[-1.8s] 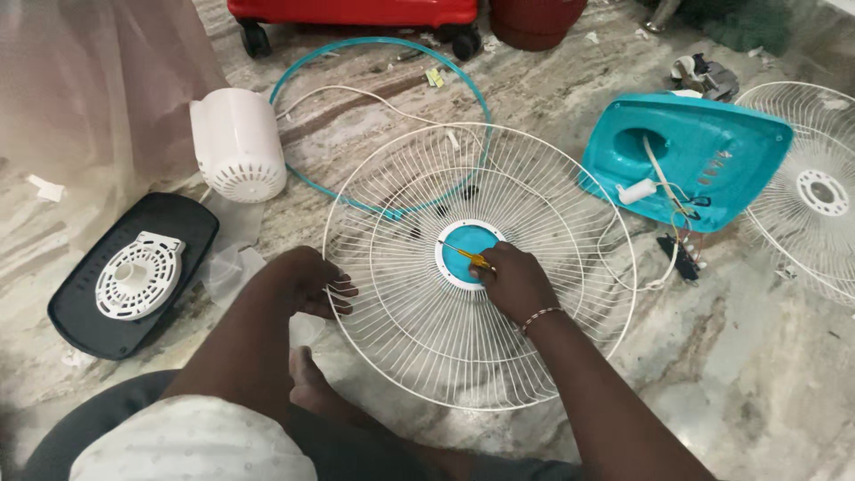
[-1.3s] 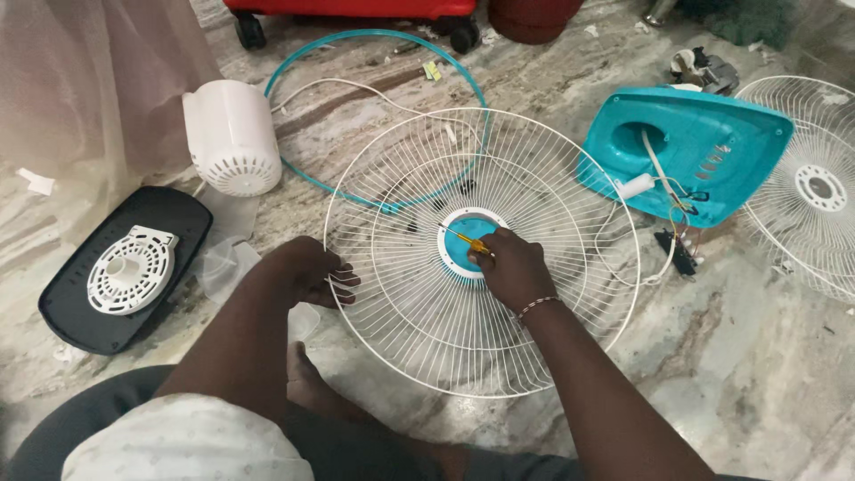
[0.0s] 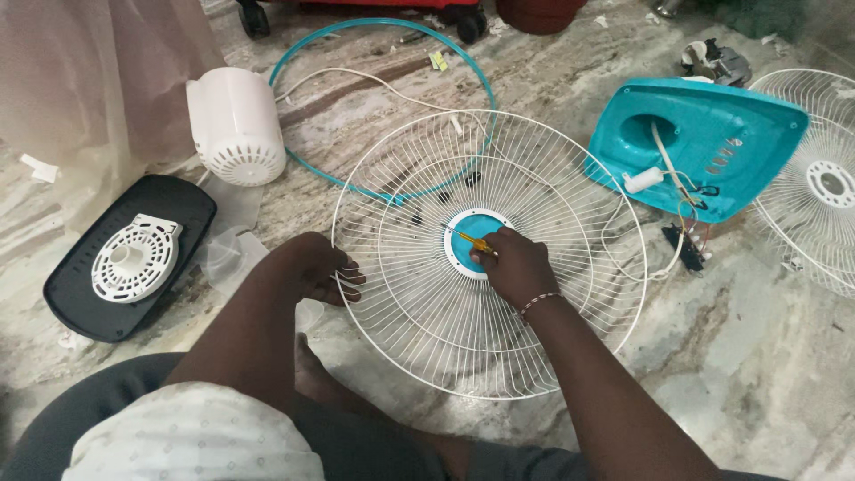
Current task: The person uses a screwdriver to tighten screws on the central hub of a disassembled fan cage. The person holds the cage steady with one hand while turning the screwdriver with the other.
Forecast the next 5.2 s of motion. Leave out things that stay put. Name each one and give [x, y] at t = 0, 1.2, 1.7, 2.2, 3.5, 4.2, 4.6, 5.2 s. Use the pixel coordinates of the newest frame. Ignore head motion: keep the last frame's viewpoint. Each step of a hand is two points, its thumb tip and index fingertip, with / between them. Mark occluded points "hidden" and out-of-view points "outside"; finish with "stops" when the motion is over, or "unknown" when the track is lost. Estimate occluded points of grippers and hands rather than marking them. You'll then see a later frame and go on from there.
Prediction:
left hand: [347, 261]/[353, 270] [345, 256]/[343, 273] [343, 256]/[345, 275] [336, 242]/[344, 259] [342, 248]/[342, 263] [339, 246]/[340, 258] [341, 249]/[342, 264] [347, 251]/[345, 264]
right hand: [473, 256]/[485, 249] [457, 262]/[473, 261] [458, 266]/[483, 263] [457, 264]/[464, 264] [458, 255]/[471, 256] [449, 259]/[459, 260] [453, 259]/[464, 263] [457, 258]/[471, 260]

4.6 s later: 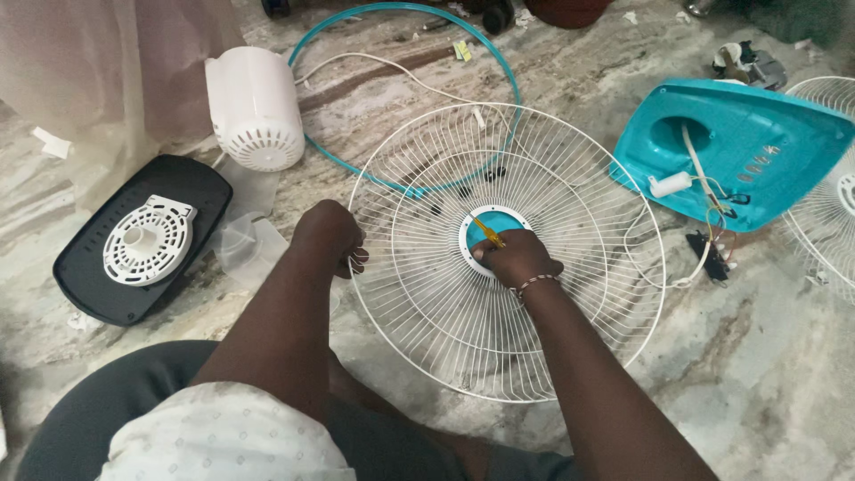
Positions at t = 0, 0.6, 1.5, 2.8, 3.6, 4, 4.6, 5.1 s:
yellow-handled screwdriver: [490, 234] [489, 233] [492, 237] [489, 245] [536, 218] [598, 201] [595, 214] [584, 216]
left hand: [359, 237]/[360, 253] [364, 240]/[362, 254] [368, 243]/[366, 254] [369, 247]/[367, 258] [376, 263]/[367, 283] [373, 249]/[349, 262] [372, 194]/[367, 192] [368, 194]/[366, 192]
right hand: [474, 254]/[485, 258] [478, 253]/[492, 256] [479, 259]/[488, 256] [490, 265]/[505, 265] [521, 234]/[513, 238] [573, 217]/[564, 212] [591, 224]/[599, 223] [579, 230]/[594, 221]

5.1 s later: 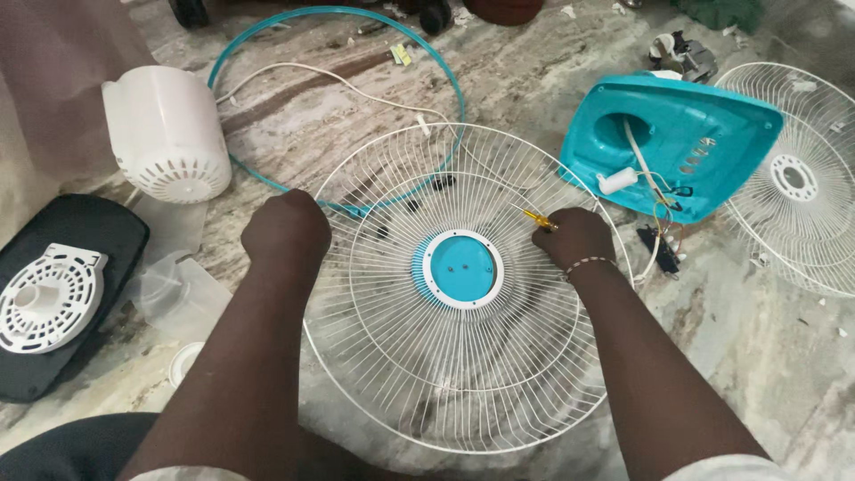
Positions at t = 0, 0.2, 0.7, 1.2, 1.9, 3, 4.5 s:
yellow-handled screwdriver: [538, 219] [537, 221] [482, 245] [476, 265] [452, 271] [455, 257] [446, 265]
white wire fan cage with wide hub ring: [462, 269] [466, 268] [466, 265] [457, 262] [456, 259] [457, 249] [450, 250]
left hand: [307, 220]/[305, 217] [308, 221]/[303, 218] [308, 222]/[302, 218] [312, 209]/[306, 213] [301, 210]/[303, 212] [304, 226]/[300, 219] [301, 202]/[302, 202]
right hand: [535, 234]/[549, 223] [534, 233]/[545, 225] [478, 270]/[475, 257] [463, 278]/[482, 259] [470, 270]/[461, 259] [462, 262]/[456, 244] [461, 273]/[460, 252]

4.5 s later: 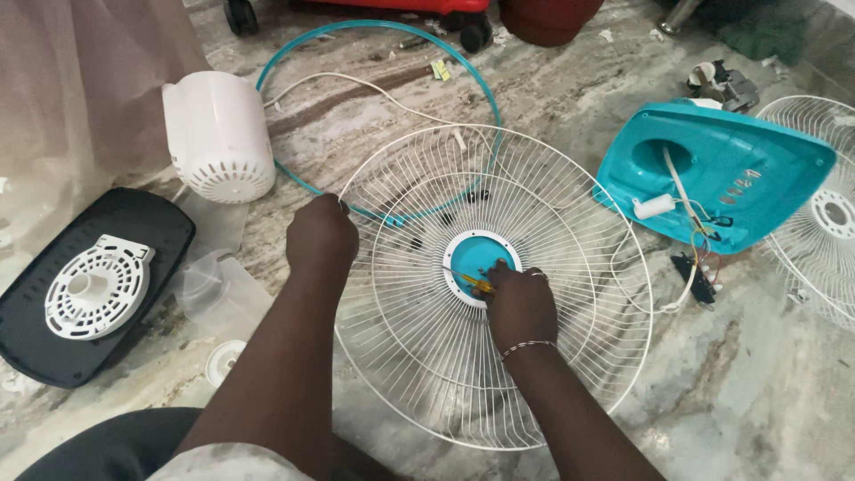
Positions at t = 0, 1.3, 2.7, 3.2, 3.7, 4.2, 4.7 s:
yellow-handled screwdriver: [477, 283] [489, 272] [485, 263] stops
left hand: [342, 213]/[342, 214] [345, 218]/[343, 221] [361, 215]/[339, 230] [345, 220]/[349, 237] [348, 219]/[352, 232] [350, 210]/[343, 227] [351, 210]/[341, 228]

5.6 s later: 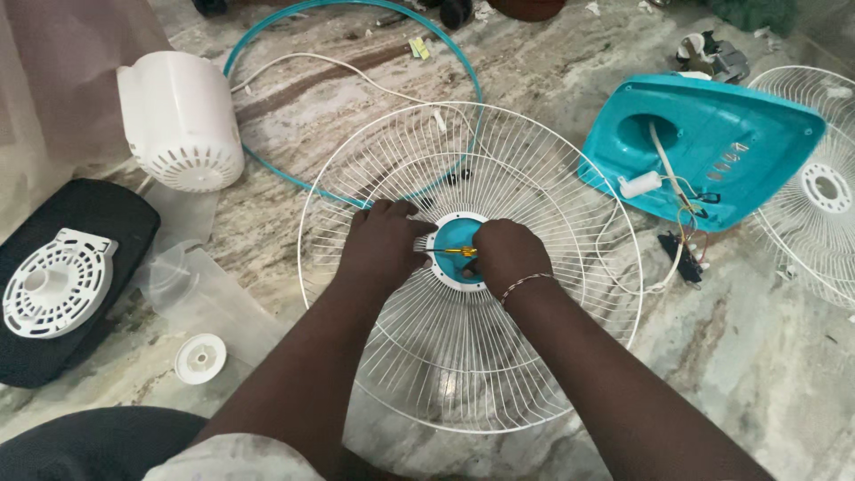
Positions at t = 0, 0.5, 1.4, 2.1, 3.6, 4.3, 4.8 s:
left hand: [425, 266]/[432, 229] [427, 267]/[435, 234] [432, 263]/[433, 234] [432, 269]/[437, 258] [436, 278]/[446, 217] [433, 276]/[447, 221] [431, 281]/[445, 212]
right hand: [468, 278]/[487, 261] [469, 279]/[487, 261] [468, 280]/[488, 264] [470, 280]/[486, 263] [469, 280]/[490, 262] [465, 271]/[471, 254] [458, 252]/[457, 232]

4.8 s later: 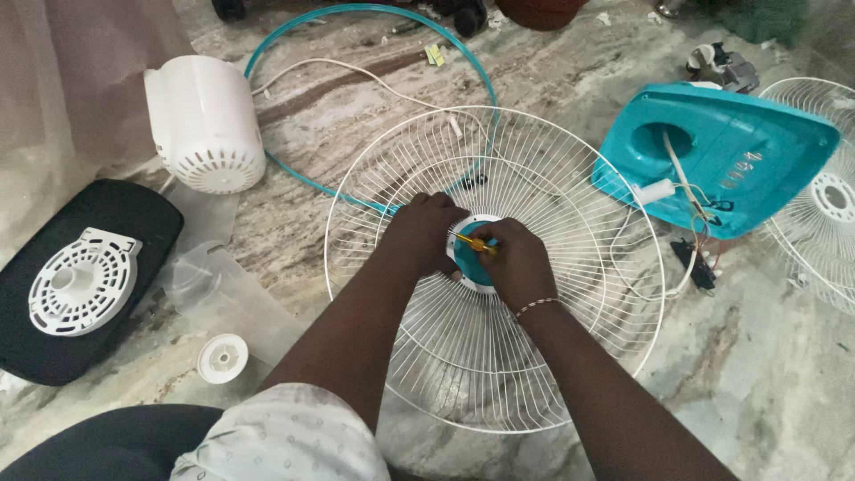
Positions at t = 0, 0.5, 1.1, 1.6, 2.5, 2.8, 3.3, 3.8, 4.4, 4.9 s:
yellow-handled screwdriver: [476, 243] [468, 236] [461, 249] [463, 244] [463, 233] stops
right hand: [480, 256]/[478, 236] [471, 251]/[463, 233] [467, 257]/[458, 247] [473, 255]/[463, 241] [463, 249]/[463, 232] stops

